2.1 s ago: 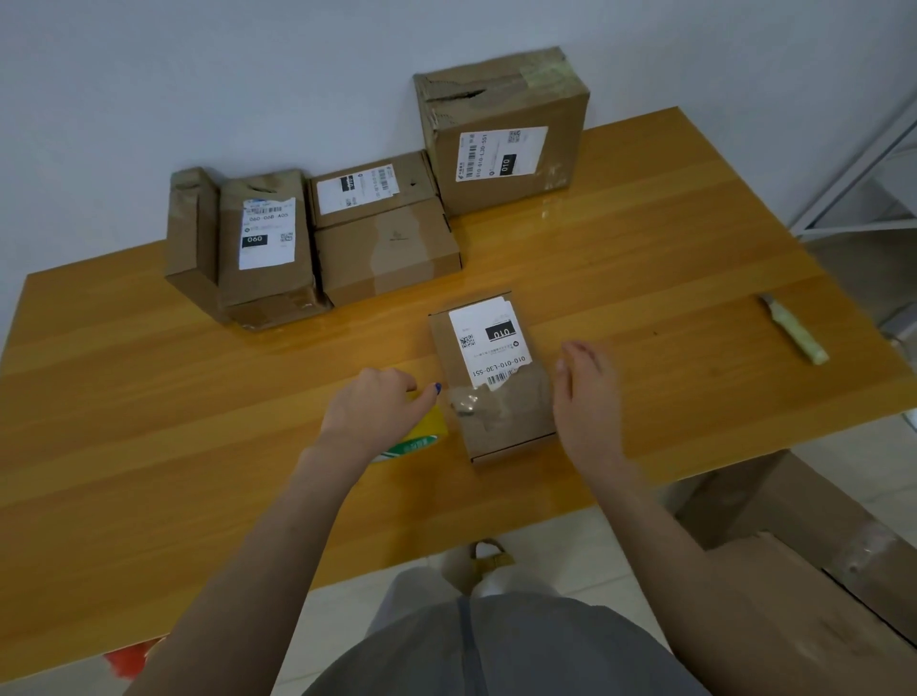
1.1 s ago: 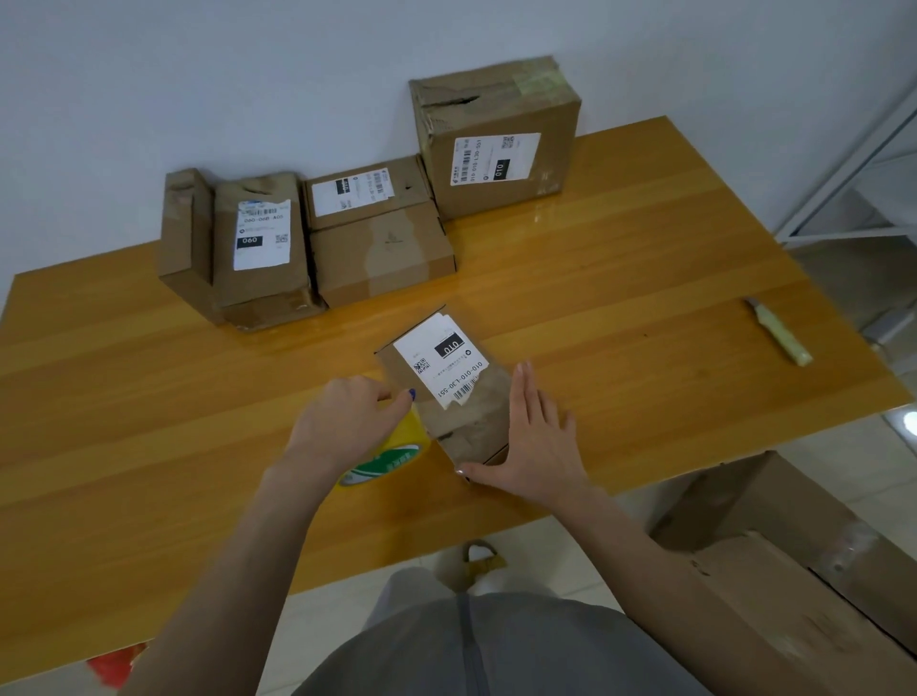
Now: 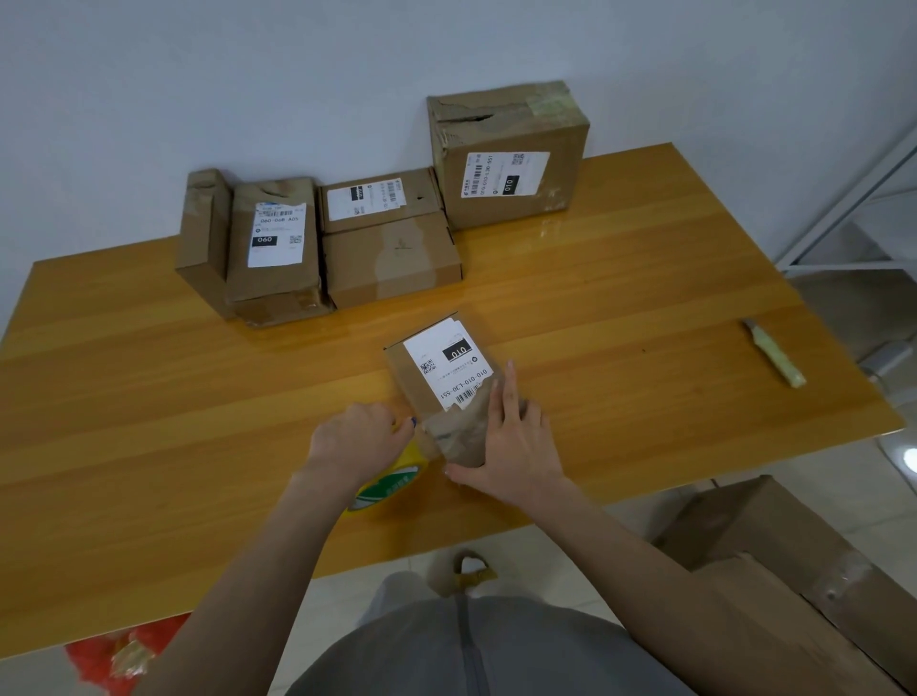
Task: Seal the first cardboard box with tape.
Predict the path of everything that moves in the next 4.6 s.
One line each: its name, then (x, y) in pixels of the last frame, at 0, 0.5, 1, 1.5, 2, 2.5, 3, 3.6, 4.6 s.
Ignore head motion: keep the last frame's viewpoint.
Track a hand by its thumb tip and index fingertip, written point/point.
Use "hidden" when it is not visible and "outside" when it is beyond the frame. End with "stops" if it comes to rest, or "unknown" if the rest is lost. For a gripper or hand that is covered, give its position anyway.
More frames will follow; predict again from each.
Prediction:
small flat cardboard box with white label: (456, 390) (458, 389) (457, 389) (457, 391) (450, 362) (456, 353) (490, 329) (495, 312) (484, 310)
yellow tape roll: (384, 472) (382, 471) (386, 469) (380, 474) (397, 412) (421, 383) (487, 328) (449, 349) (454, 363)
left hand: (408, 408)/(380, 445) (407, 410)/(382, 445) (410, 409)/(385, 444) (404, 412)/(381, 449) (421, 365)/(384, 401) (446, 328)/(430, 360) (488, 283)/(470, 321) (451, 299)/(438, 335) (451, 315)/(451, 334)
right hand: (442, 463)/(499, 371) (438, 459)/(449, 400) (433, 460)/(431, 405) (436, 473)/(427, 411) (450, 442)/(462, 360) (429, 445)/(460, 352) (484, 390)/(510, 347) (494, 366)/(529, 312) (500, 367)/(486, 309)

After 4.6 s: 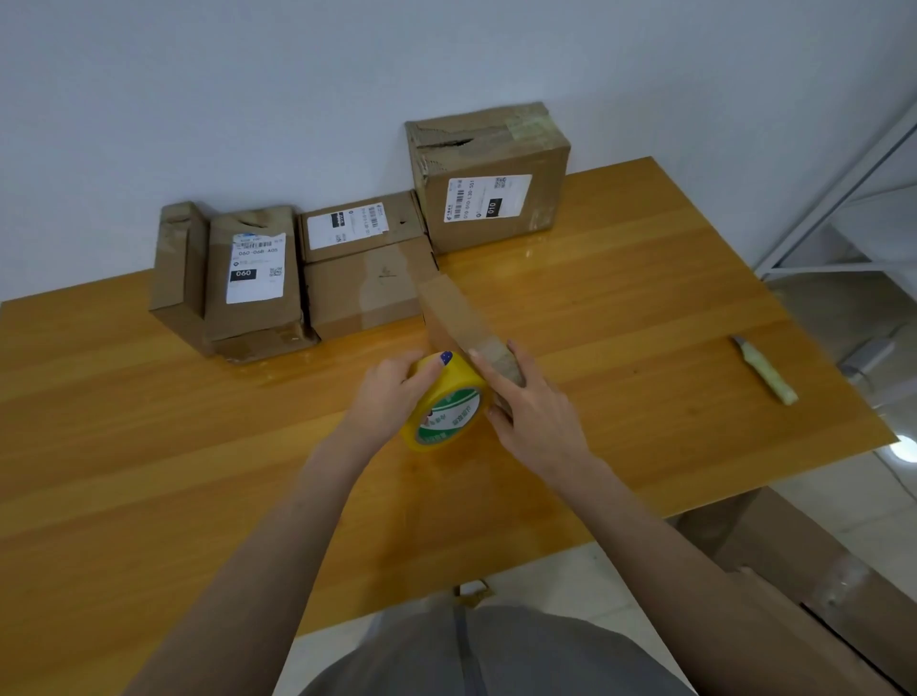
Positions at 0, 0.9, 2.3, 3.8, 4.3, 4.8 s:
small flat cardboard box with white label: (471, 344) (483, 381) (453, 391) (468, 390) stops
yellow tape roll: (443, 400) (488, 385) (413, 479) (389, 482) stops
left hand: (438, 352)/(438, 369) (495, 346)/(473, 375) (427, 421)/(402, 456) (426, 435)/(393, 424) (424, 437)/(395, 442) (422, 438)/(386, 447)
right hand: (491, 400)/(474, 343) (514, 403)/(528, 364) (458, 470)/(520, 372) (465, 465)/(522, 369) (464, 464)/(489, 386) (456, 467)/(455, 400)

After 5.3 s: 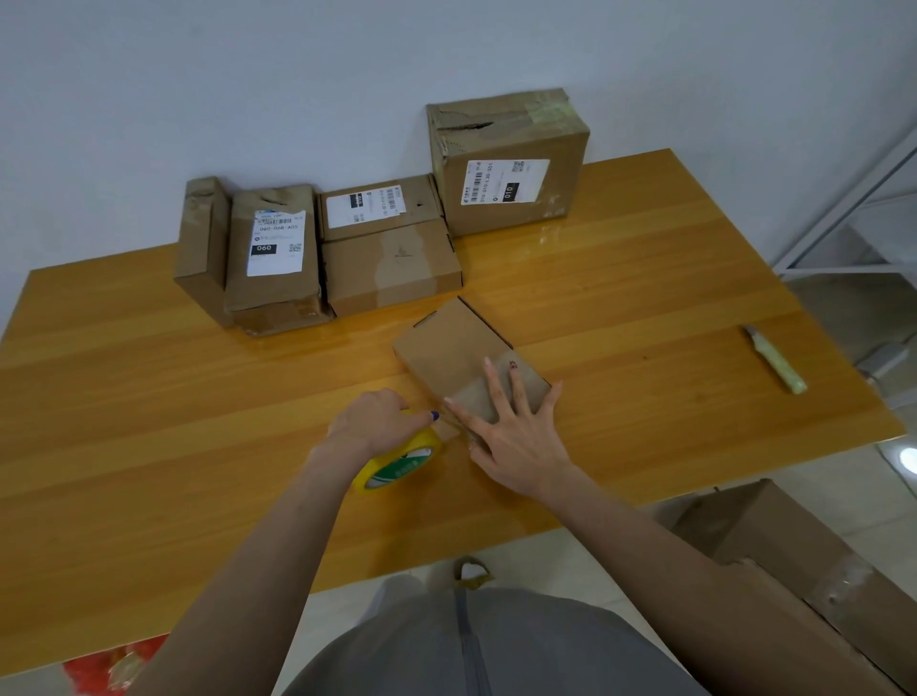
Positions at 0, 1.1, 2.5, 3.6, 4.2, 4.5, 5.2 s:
small flat cardboard box with white label: (471, 370) (476, 348) (504, 331) (497, 352) (502, 350) (491, 350) (484, 350)
yellow tape roll: (396, 456) (423, 396) (470, 377) (542, 341) (479, 383) (450, 404) (403, 425)
left hand: (432, 409)/(400, 415) (461, 357)/(442, 384) (491, 327)/(468, 363) (553, 296)/(529, 330) (517, 337)/(477, 356) (469, 343)/(445, 369) (444, 380)/(407, 398)
right hand: (466, 433)/(447, 389) (498, 387)/(520, 347) (522, 382)/(527, 317) (480, 421)/(581, 351) (480, 410)/(578, 359) (473, 419)/(571, 357) (477, 422)/(566, 353)

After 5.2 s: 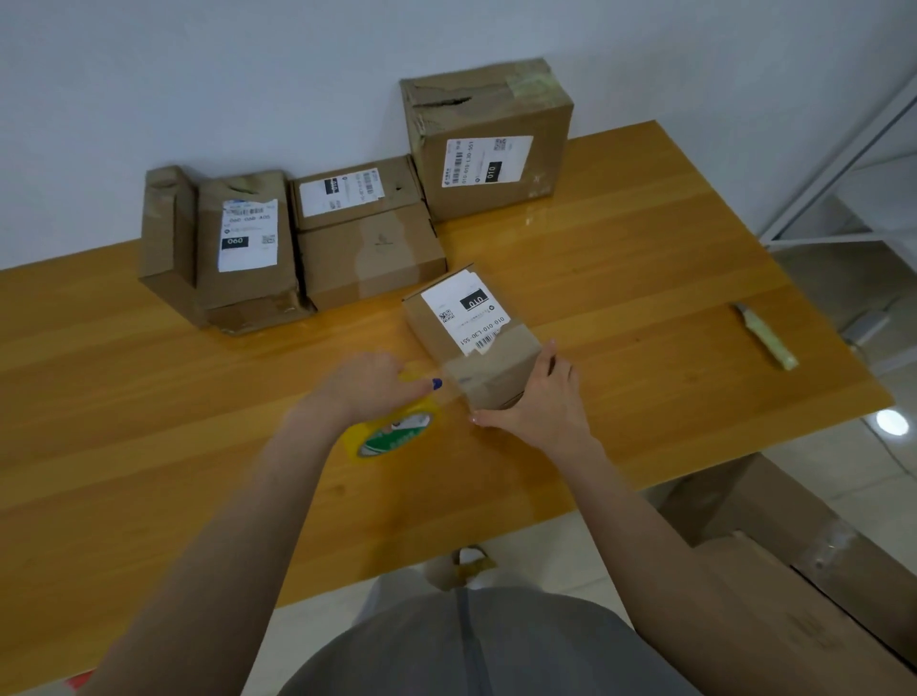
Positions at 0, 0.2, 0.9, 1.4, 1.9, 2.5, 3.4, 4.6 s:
small flat cardboard box with white label: (473, 339) (479, 336) (479, 337) (470, 338) (478, 341) (502, 331) (488, 337) (488, 337)
yellow tape roll: (391, 422) (394, 428) (396, 426) (394, 433) (395, 434) (424, 417) (419, 422) (408, 439)
pale yellow utility knife: (767, 337) (767, 337) (767, 337) (767, 337) (767, 337) (767, 337) (738, 345) (495, 379)
left hand: (432, 373)/(394, 394) (435, 380)/(414, 360) (435, 376)/(414, 347) (431, 386)/(407, 363) (430, 384)/(407, 376) (455, 368)/(449, 374) (443, 369)/(453, 377) (443, 385)/(438, 390)
right hand: (468, 414)/(557, 339) (467, 411)/(544, 322) (466, 409)/(508, 329) (465, 408)/(478, 339) (463, 403)/(449, 358) (492, 396)/(507, 328) (724, 352)/(750, 345) (486, 373)/(495, 384)

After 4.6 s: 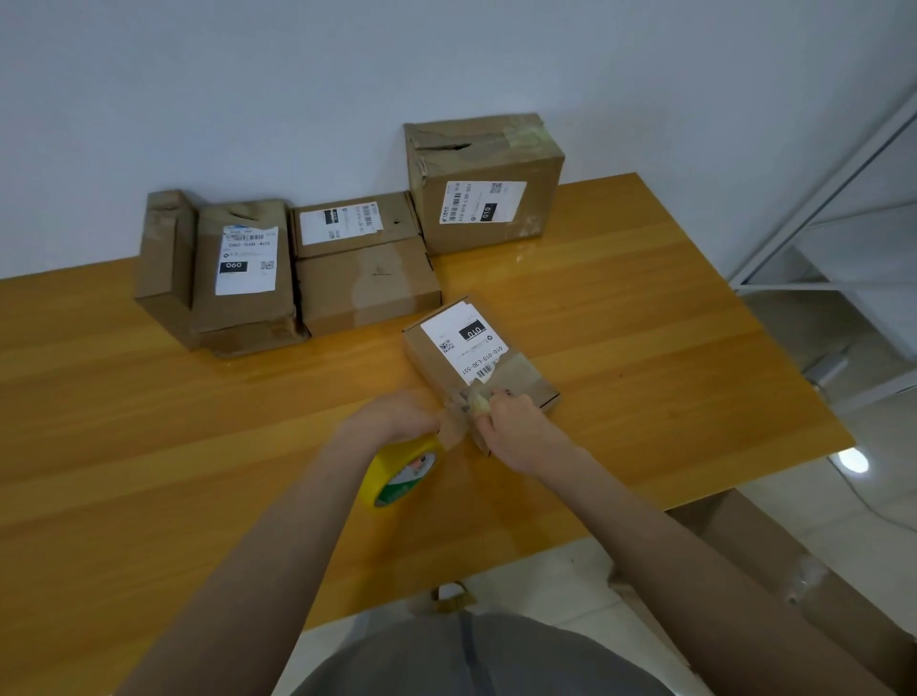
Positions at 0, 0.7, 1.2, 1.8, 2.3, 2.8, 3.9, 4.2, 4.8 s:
yellow tape roll: (400, 469) (390, 486) (396, 486) (391, 490) (391, 493) (387, 494) (362, 510) stops
pale yellow utility knife: (489, 412) (486, 421) (474, 433) (607, 374) (609, 405) stops
left hand: (437, 416)/(431, 420) (417, 430)/(412, 447) (420, 430)/(415, 446) (420, 434)/(414, 450) (417, 435)/(413, 451) (417, 433)/(415, 451) (391, 448)/(390, 463) stops
right hand: (479, 405)/(488, 416) (476, 411)/(488, 433) (482, 431)/(487, 429) (607, 378)/(607, 385) (462, 397)/(470, 370) (450, 405)/(455, 366) (456, 434)/(457, 387) (457, 429)/(455, 373) (443, 415)/(444, 364)

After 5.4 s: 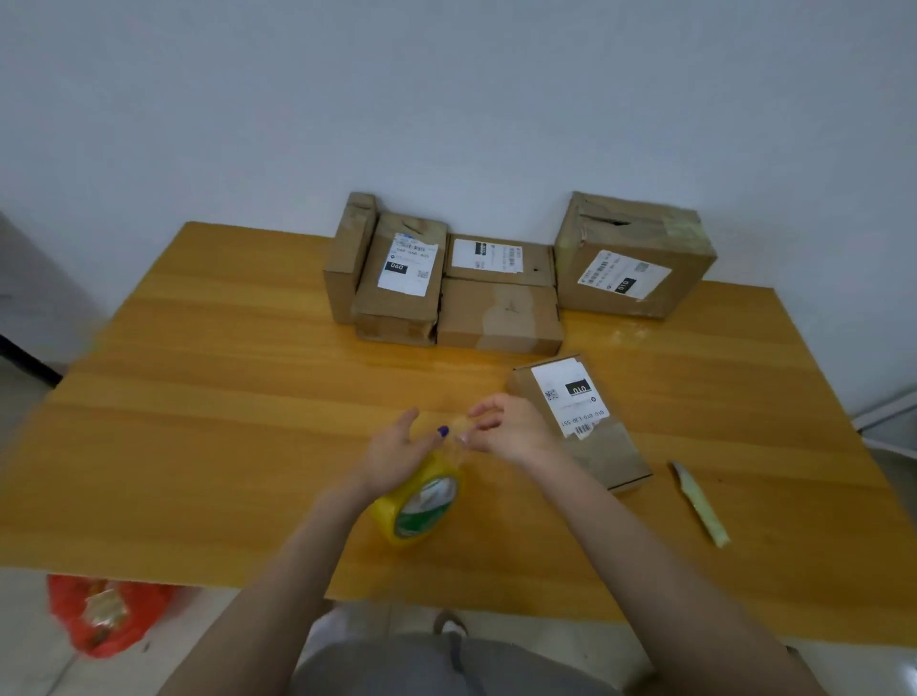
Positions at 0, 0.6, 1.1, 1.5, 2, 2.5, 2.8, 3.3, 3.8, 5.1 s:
small flat cardboard box with white label: (579, 423) (579, 423) (579, 423) (579, 423) (572, 424) (513, 446) (501, 457) (486, 448) (471, 450) (491, 423)
yellow tape roll: (417, 499) (169, 440) (162, 436) (148, 431) (156, 426) stops
left hand: (441, 427)/(422, 406) (203, 397)/(201, 390) (193, 377)/(188, 386) (203, 375)/(197, 387) (392, 405)/(393, 405) (501, 485)/(479, 466) (495, 485)/(467, 464) (461, 472)/(428, 436) (517, 494)/(463, 447) (432, 488)/(458, 420)
right hand: (455, 440)/(466, 416) (246, 401)/(268, 391) (236, 415)/(248, 408) (260, 414)/(296, 403) (527, 419)/(541, 410) (521, 471)/(557, 460) (517, 480)/(550, 466) (492, 482)/(523, 474) (501, 446)/(504, 479) (526, 410)/(581, 356)

